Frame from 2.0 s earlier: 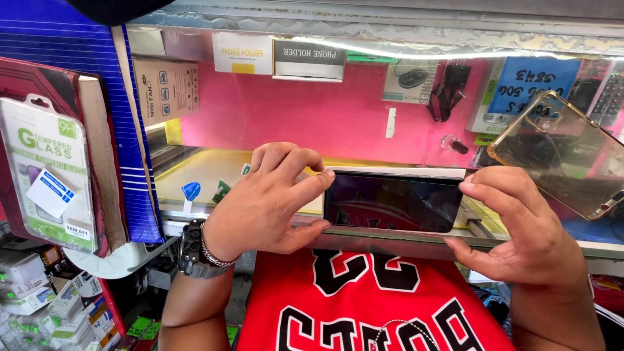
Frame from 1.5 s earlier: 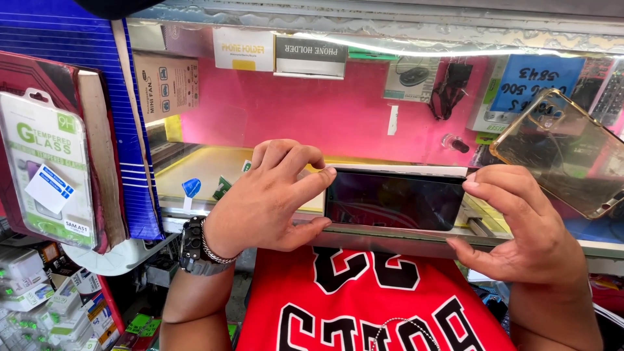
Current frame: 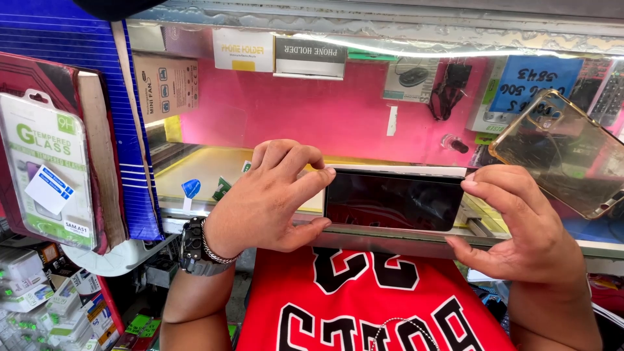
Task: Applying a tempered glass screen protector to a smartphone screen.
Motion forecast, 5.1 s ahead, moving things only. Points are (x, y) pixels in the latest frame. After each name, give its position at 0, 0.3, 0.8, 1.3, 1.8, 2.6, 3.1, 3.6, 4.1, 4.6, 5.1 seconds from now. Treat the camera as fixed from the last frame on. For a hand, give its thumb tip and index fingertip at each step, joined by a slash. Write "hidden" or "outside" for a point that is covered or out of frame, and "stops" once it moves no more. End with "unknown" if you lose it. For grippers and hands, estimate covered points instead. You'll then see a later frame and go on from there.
left hand: (328, 222)/(326, 180) (328, 222)/(327, 179) (328, 221)/(328, 179) (328, 223)/(326, 179) (360, 224)/(371, 171) (329, 223)/(334, 164) (326, 222)/(326, 173) (328, 220)/(327, 172) (329, 215)/(329, 172) stops

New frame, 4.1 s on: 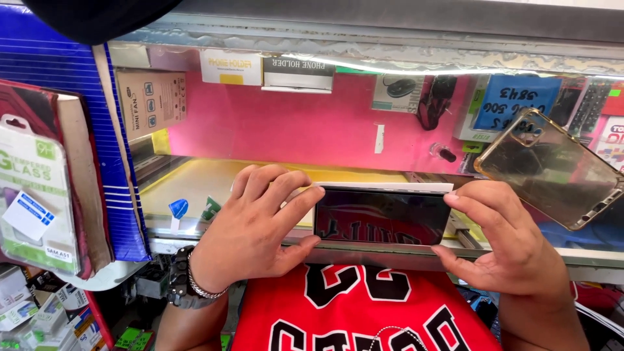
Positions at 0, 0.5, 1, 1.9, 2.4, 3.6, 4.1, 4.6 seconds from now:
right hand: (436, 244)/(450, 198) (436, 243)/(451, 197) (438, 244)/(451, 197) (440, 248)/(456, 195) (439, 249)/(454, 198) (450, 243)/(457, 206) (439, 251)/(456, 203) (453, 247)/(469, 199)

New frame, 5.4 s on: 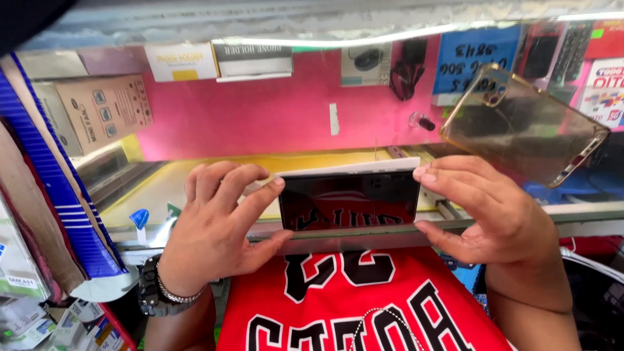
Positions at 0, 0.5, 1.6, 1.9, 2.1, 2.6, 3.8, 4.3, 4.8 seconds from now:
right hand: (417, 220)/(426, 177) (410, 231)/(423, 184) (411, 238)/(427, 186) (410, 237)/(428, 188) (411, 238)/(428, 188) (413, 238)/(428, 188) (411, 239)/(428, 191) (412, 240)/(427, 190) (411, 237)/(424, 188)

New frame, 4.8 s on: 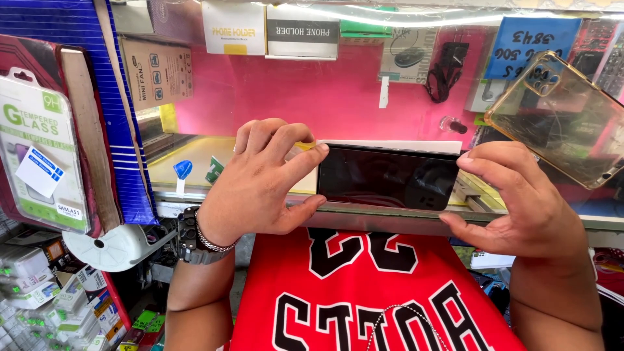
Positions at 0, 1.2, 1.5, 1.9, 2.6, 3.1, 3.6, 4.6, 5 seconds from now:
left hand: (325, 196)/(321, 154) (356, 202)/(368, 146) (340, 223)/(348, 143) (317, 198)/(321, 149) (319, 197)/(322, 149) (317, 198)/(320, 154) (318, 199)/(320, 154) (318, 197)/(320, 154) (318, 199)/(320, 145)

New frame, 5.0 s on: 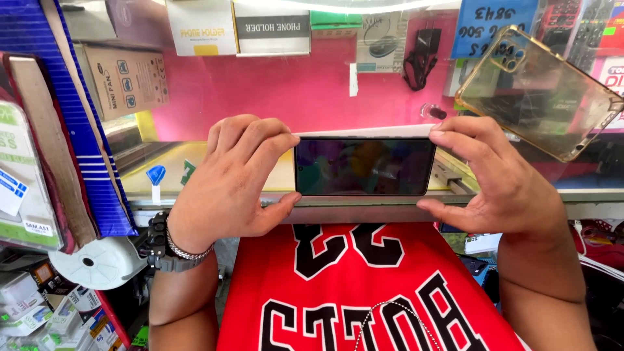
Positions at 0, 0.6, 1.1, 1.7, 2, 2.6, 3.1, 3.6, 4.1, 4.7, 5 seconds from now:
tempered glass screen protector: (364, 167) (364, 168) (363, 167) (363, 172) (363, 172) (365, 170) (365, 167) (362, 165) (362, 165) (362, 165) (357, 154)
white paper sheet: (367, 133) (367, 133) (367, 133) (367, 133) (367, 133) (367, 133) (367, 133) (367, 133) (367, 133) (367, 133) (392, 143)
left hand: (297, 195)/(293, 140) (309, 198)/(299, 133) (308, 197)/(298, 135) (307, 193)/(297, 140) (308, 194)/(297, 141) (309, 197)/(298, 139) (313, 194)/(298, 136) (308, 194)/(302, 129) (312, 201)/(302, 128) (308, 204)/(298, 141) (290, 163)/(276, 126)
right hand: (420, 204)/(436, 136) (418, 197)/(432, 133) (416, 192)/(430, 133) (417, 194)/(427, 145) (417, 193)/(429, 143) (418, 193)/(435, 133) (419, 192)/(435, 129) (418, 204)/(432, 127) (427, 200)/(436, 132) (429, 200)/(452, 157) (401, 212)/(437, 169)

